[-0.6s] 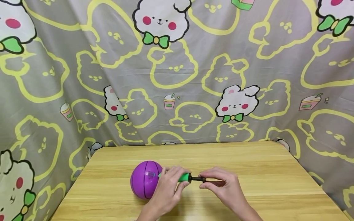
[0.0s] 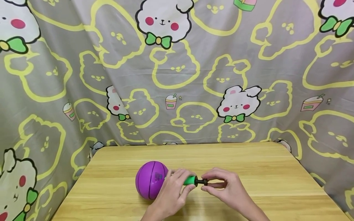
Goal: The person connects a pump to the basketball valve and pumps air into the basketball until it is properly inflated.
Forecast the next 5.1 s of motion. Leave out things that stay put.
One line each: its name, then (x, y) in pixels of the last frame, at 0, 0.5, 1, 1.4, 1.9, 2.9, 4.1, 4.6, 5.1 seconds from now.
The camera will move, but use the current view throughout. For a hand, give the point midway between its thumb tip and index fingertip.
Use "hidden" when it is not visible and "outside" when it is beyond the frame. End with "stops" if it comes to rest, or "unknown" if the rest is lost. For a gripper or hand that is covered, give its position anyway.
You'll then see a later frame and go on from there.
green and black hand pump: (190, 180) (188, 175) (187, 174) (187, 173) (188, 177) (188, 175) (188, 177) (190, 178) (187, 174)
left hand: (197, 182) (189, 176) (188, 175) (188, 174) (193, 178) (190, 176) (194, 178) (195, 181) (188, 175)
right hand: (203, 185) (218, 180) (222, 178) (218, 178) (204, 182) (217, 179) (204, 181) (200, 184) (216, 179)

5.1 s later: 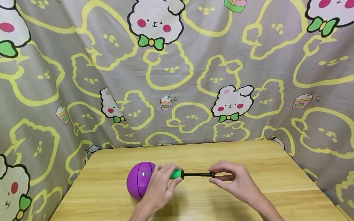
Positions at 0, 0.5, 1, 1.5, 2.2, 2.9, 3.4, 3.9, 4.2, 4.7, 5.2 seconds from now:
green and black hand pump: (181, 174) (181, 173) (184, 177) (186, 180) (183, 175) (184, 177) (186, 180) (184, 177) (183, 173) (184, 174) (185, 178)
left hand: (183, 175) (182, 174) (188, 178) (192, 182) (184, 176) (189, 178) (192, 182) (187, 178) (184, 176) (186, 176) (190, 179)
right hand: (210, 178) (214, 177) (201, 181) (196, 185) (217, 179) (204, 182) (196, 186) (208, 182) (217, 179) (217, 177) (204, 181)

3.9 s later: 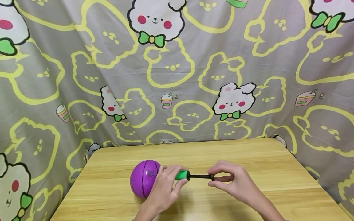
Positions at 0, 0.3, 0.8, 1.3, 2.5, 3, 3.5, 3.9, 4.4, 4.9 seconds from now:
right hand: (210, 181) (219, 178) (219, 176) (206, 180) (218, 179) (219, 175) (208, 178) (199, 182) (202, 182) (220, 176)

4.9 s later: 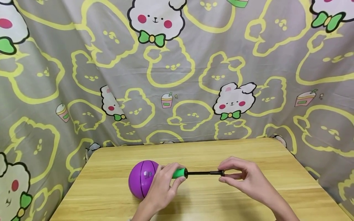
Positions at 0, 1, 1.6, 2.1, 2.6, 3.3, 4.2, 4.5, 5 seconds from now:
green and black hand pump: (185, 173) (187, 177) (188, 179) (187, 177) (185, 173) (186, 174) (188, 180) (189, 179) (187, 176)
left hand: (186, 174) (193, 179) (194, 181) (191, 179) (186, 175) (189, 176) (195, 182) (195, 182) (190, 178)
right hand: (220, 176) (204, 180) (199, 184) (210, 183) (221, 178) (218, 178) (200, 184) (199, 183) (211, 181)

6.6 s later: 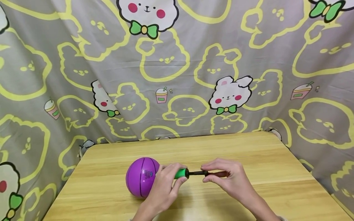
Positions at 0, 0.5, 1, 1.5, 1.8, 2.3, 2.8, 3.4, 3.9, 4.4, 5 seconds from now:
right hand: (203, 176) (195, 179) (199, 180) (210, 175) (217, 173) (220, 172) (217, 174) (213, 176) (208, 178) (203, 180) (197, 181)

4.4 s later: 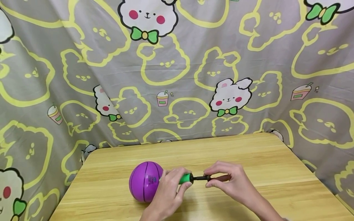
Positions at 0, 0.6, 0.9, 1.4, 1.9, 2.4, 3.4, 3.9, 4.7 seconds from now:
left hand: (193, 180) (195, 181) (193, 182) (189, 179) (185, 175) (184, 174) (187, 175) (189, 177) (192, 180)
right hand: (206, 182) (199, 183) (198, 185) (205, 182) (214, 178) (221, 175) (218, 175) (214, 176) (207, 179)

